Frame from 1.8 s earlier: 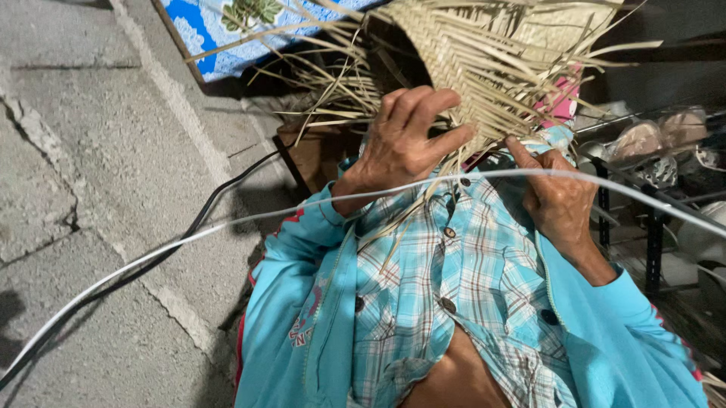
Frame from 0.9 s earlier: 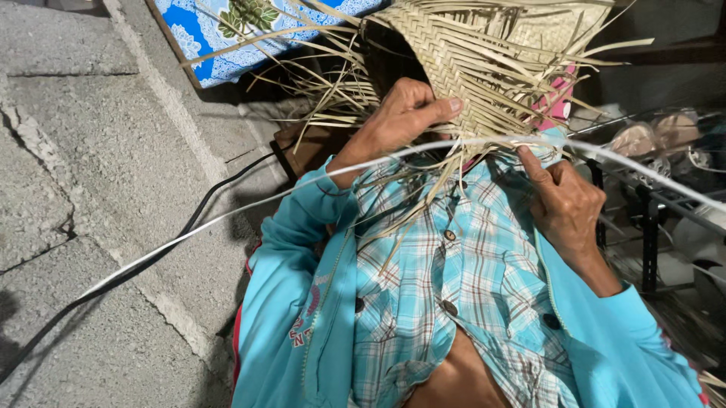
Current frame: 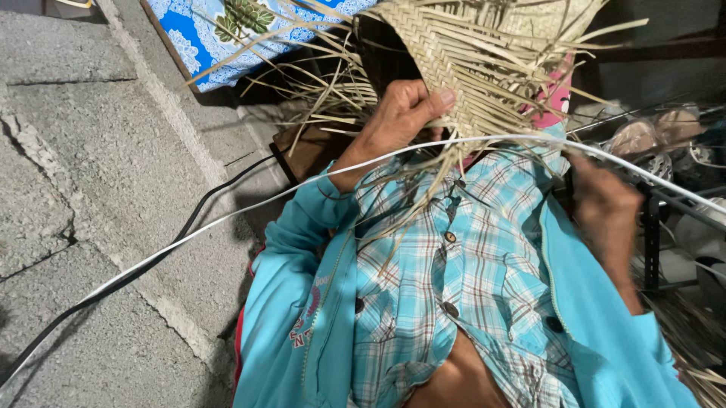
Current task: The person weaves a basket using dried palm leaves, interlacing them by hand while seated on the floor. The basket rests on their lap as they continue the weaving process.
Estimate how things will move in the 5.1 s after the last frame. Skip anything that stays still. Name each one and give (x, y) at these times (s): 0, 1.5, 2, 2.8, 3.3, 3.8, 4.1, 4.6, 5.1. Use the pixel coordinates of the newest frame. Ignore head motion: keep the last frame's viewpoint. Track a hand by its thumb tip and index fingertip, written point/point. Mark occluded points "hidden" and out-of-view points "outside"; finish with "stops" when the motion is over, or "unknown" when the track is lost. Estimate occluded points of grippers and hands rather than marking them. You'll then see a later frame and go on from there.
left hand: (451, 96)/(457, 115) (451, 111)/(466, 114) (451, 109)/(460, 104) (428, 128)/(441, 121) (405, 91)/(407, 96) (442, 117)/(437, 111) (444, 117)/(443, 111) (454, 110)/(447, 108) (459, 126)/(457, 119)
right hand: (585, 179)/(575, 167) (495, 152)/(473, 120) (477, 140)/(469, 121) (477, 133)/(472, 122) (477, 127)/(477, 123) (473, 133)/(471, 127) (483, 136)/(474, 123) (478, 135)/(465, 115) (492, 153)/(469, 123)

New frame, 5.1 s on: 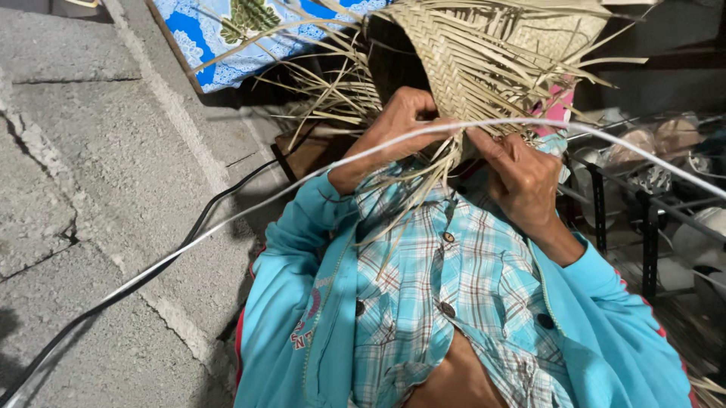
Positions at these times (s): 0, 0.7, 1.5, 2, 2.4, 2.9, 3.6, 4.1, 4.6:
left hand: (464, 131)/(462, 123) (453, 108)/(469, 108) (459, 132)/(467, 116) (470, 146)/(467, 122) (463, 120)/(476, 105) (464, 118)/(472, 107) (465, 114)/(482, 117) (459, 118)/(481, 118) (459, 123)/(487, 127)
right hand: (496, 158)/(473, 128) (569, 183)/(567, 149) (503, 157)/(507, 151) (512, 169)/(514, 168) (506, 162)/(502, 145) (508, 168)/(497, 141) (490, 142)/(493, 132) (485, 147)/(489, 137) (475, 144)/(481, 137)

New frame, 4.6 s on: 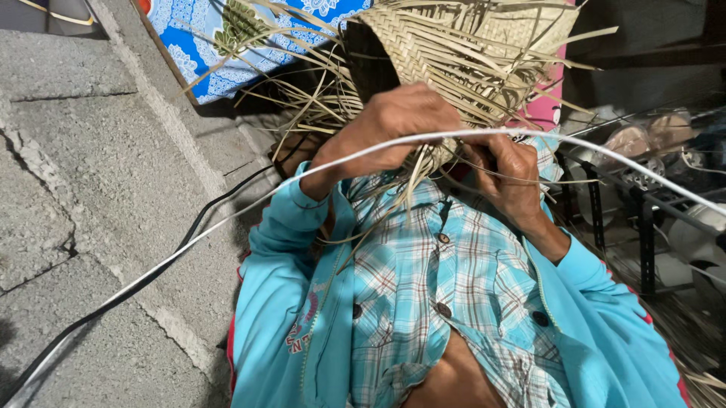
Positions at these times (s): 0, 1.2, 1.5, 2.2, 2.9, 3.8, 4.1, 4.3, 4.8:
left hand: (447, 126)/(474, 130) (441, 129)/(436, 127) (438, 128)/(433, 127) (451, 120)/(444, 117) (448, 114)/(422, 88) (430, 102)/(425, 99) (461, 132)/(456, 130) (459, 128)/(446, 144) (447, 119)/(454, 125)
right hand: (466, 147)/(471, 140) (474, 138)/(476, 136) (471, 141)/(475, 139) (473, 137)/(473, 129) (491, 169)/(470, 125) (558, 178)/(549, 156) (574, 157)/(574, 133) (630, 141)/(634, 121) (506, 153)/(480, 126)

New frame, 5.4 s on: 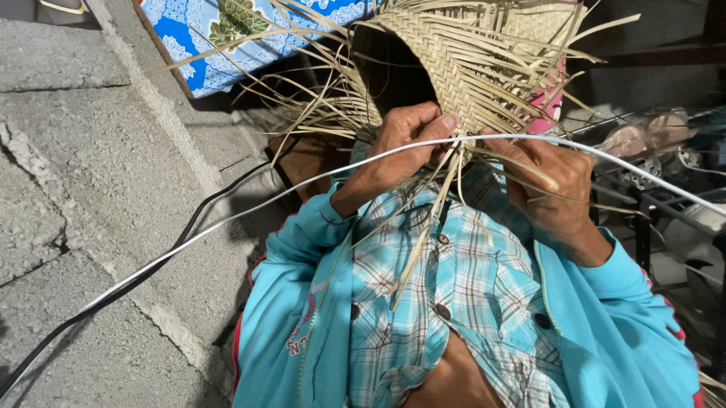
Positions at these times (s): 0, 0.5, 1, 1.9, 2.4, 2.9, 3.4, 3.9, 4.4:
left hand: (453, 120)/(454, 137) (457, 129)/(459, 129) (452, 127)/(459, 133) (423, 123)/(426, 121) (435, 140)/(440, 130) (434, 133)/(434, 125) (439, 137)/(439, 127) (435, 140)/(434, 117) (437, 137)/(437, 112)
right hand: (511, 165)/(485, 131) (502, 165)/(478, 134) (480, 159)/(480, 136) (478, 160)/(481, 145) (474, 156)/(475, 142) (501, 161)/(475, 133) (504, 172)/(470, 136) (487, 172)/(470, 135) (478, 151)/(471, 135)

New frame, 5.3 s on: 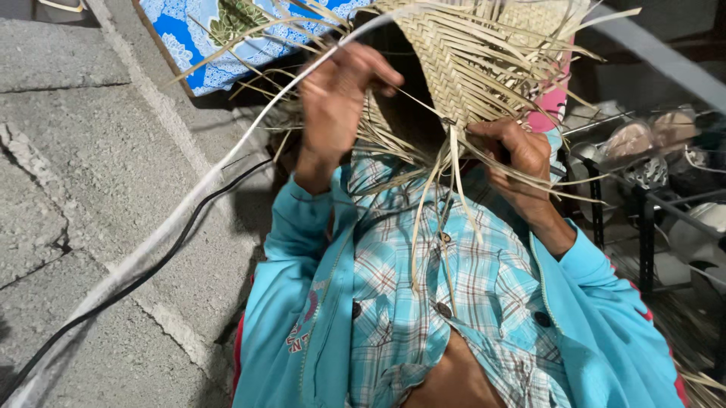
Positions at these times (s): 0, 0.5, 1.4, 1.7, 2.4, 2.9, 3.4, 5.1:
left hand: (355, 65)/(371, 71) (412, 132)/(418, 131) (439, 127)/(436, 126) (438, 130)/(435, 129) (463, 116)/(436, 119) (460, 132)/(466, 126) (448, 154)/(466, 136) (470, 130)/(467, 106)
right hand: (486, 136)/(478, 130) (486, 138)/(479, 131) (479, 133)/(485, 127) (480, 134)/(485, 129) (475, 143)/(476, 130) (492, 163)/(474, 130) (500, 181)/(474, 145) (705, 156)/outside

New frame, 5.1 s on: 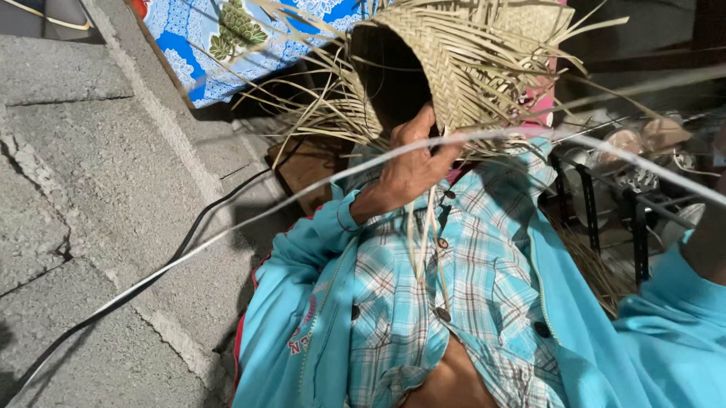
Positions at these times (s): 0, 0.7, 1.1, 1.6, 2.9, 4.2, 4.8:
left hand: (461, 136)/(458, 113) (451, 121)/(459, 122) (452, 119)/(457, 130) (455, 121)/(458, 127) (408, 82)/(415, 80) (436, 125)/(431, 124) (441, 123)/(436, 122)
right hand: (691, 157)/(719, 112) (503, 166)/(474, 135) (506, 169)/(481, 136) (495, 172)/(473, 131) (479, 153)/(464, 135) (472, 140)/(469, 130) (475, 140)/(469, 132)

